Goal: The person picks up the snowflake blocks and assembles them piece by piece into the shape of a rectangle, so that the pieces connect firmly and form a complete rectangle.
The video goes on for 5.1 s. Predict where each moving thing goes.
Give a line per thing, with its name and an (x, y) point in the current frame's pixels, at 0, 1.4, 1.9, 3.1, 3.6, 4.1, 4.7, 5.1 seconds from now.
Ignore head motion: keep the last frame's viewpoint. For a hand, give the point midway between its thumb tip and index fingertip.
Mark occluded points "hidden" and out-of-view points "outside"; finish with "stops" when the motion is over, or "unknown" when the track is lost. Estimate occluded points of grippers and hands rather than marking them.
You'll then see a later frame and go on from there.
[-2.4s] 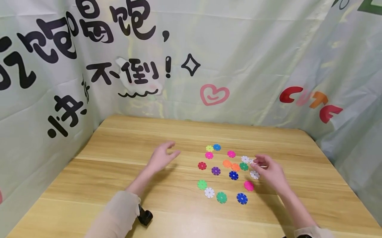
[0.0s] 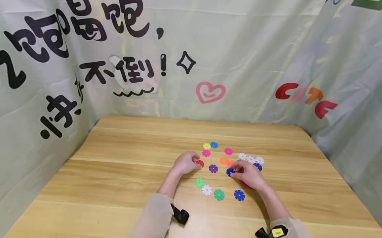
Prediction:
dark blue snowflake block: (230, 173) (233, 172) (233, 165) (216, 157) (213, 160) (212, 160) (211, 159) (209, 157)
left hand: (204, 164) (201, 164) (202, 160) (209, 159) (210, 160) (209, 160) (210, 158) (207, 157)
right hand: (234, 173) (235, 174) (234, 166) (218, 161) (214, 163) (213, 164) (213, 163) (217, 161)

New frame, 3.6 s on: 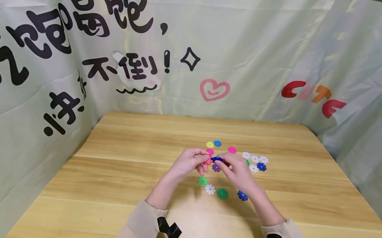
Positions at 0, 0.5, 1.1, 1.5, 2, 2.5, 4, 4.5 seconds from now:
red snowflake block: (208, 160) (207, 161) (208, 160) (205, 158) (201, 155) (201, 156) (198, 155) (196, 153)
dark blue snowflake block: (217, 159) (216, 160) (215, 159) (213, 156) (209, 153) (208, 152) (208, 155) (206, 155)
left hand: (214, 159) (213, 160) (214, 158) (211, 156) (208, 152) (208, 151) (210, 157) (208, 156)
right hand: (218, 163) (217, 164) (217, 162) (221, 160) (227, 159) (223, 164) (221, 166) (219, 168)

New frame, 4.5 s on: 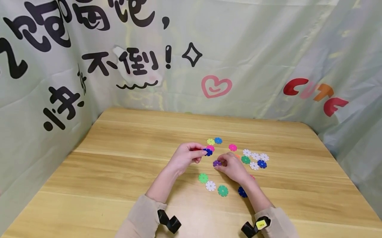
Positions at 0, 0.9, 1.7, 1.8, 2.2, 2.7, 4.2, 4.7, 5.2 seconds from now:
purple snowflake block: (217, 163) (224, 152) (221, 154) (220, 154) (220, 155) (220, 154) (215, 155) stops
left hand: (210, 153) (211, 152) (213, 154) (213, 154) (215, 155) stops
right hand: (220, 165) (226, 153) (222, 152) (222, 152) (222, 153) (222, 152) (222, 154) (239, 148) (250, 155)

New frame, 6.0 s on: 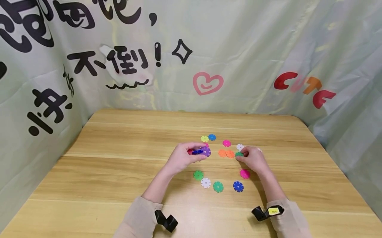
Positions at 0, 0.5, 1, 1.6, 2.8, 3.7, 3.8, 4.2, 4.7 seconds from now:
teal green snowflake block: (239, 156) (237, 150) (226, 148) (219, 153) (216, 154) (214, 152) (213, 153) stops
right hand: (243, 157) (240, 150) (228, 149) (222, 156) (220, 158) stops

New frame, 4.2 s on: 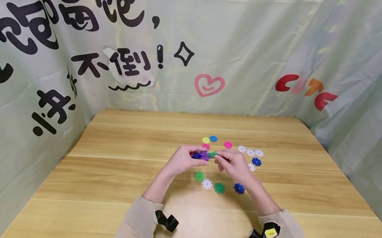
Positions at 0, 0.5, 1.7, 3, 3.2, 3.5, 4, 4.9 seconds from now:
white snowflake block: (251, 167) (251, 167) (251, 167) (249, 166) (248, 166) (244, 165) (232, 154) (222, 153)
right hand: (218, 159) (219, 159) (222, 157) (252, 168) (251, 169) (249, 164) (235, 153) (226, 152)

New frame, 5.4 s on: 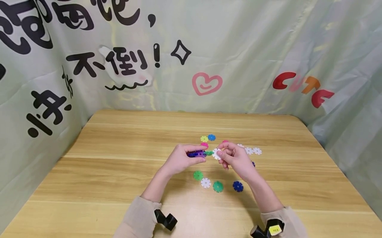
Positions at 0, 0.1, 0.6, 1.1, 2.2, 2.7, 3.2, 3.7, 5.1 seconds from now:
white snowflake block: (217, 153) (217, 154) (217, 154) (217, 155) (212, 147) (213, 148) stops
orange snowflake block: (229, 154) (229, 154) (229, 154) (229, 154) (229, 154) (229, 154) (234, 153) (230, 143) (226, 149)
right hand: (220, 152) (221, 152) (220, 152) (220, 154) (248, 144) (234, 153) (236, 155) (232, 147) (227, 152)

